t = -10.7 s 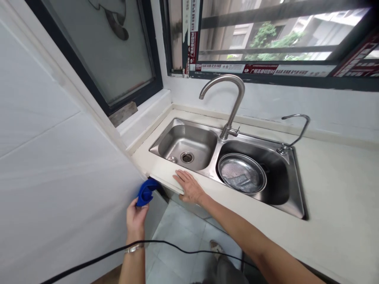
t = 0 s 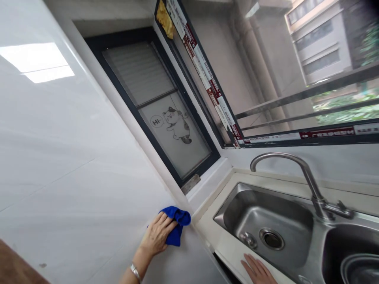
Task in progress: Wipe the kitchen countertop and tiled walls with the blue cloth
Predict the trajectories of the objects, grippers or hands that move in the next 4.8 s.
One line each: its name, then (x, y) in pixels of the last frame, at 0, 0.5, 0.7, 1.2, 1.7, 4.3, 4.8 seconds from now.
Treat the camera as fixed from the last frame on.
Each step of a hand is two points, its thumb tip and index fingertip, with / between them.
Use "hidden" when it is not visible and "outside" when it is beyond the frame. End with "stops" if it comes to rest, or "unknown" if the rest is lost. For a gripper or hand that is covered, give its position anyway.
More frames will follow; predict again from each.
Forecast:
blue cloth: (175, 222) (132, 156) (114, 134) (104, 122) (144, 157) (145, 225) outside
left hand: (171, 243)/(178, 221) (132, 170)/(136, 154) (121, 148)/(118, 133) (122, 136)/(111, 123) (152, 170)/(147, 154) (156, 240)/(146, 225) outside/(190, 278)

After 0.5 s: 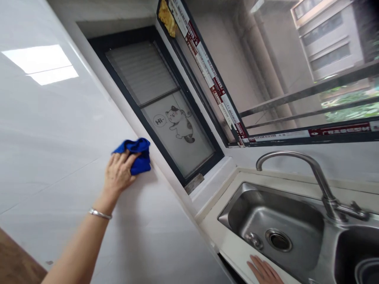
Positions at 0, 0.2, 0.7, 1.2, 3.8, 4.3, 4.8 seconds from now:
blue cloth: (136, 155) (117, 134) (107, 121) (147, 157) (149, 224) outside outside
left hand: (135, 169)/(139, 153) (125, 148)/(121, 132) (126, 136)/(114, 123) (155, 169)/(150, 154) (160, 239)/(150, 224) outside/(195, 278) outside

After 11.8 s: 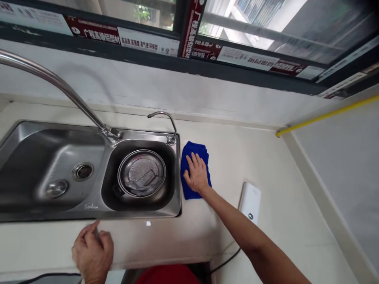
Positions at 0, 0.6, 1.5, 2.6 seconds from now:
blue cloth: (195, 168) (189, 142) (193, 202) (185, 148)
right hand: (186, 171)/(187, 156) (181, 143)/(182, 133) (184, 200)/(183, 184) (175, 150)/(176, 141)

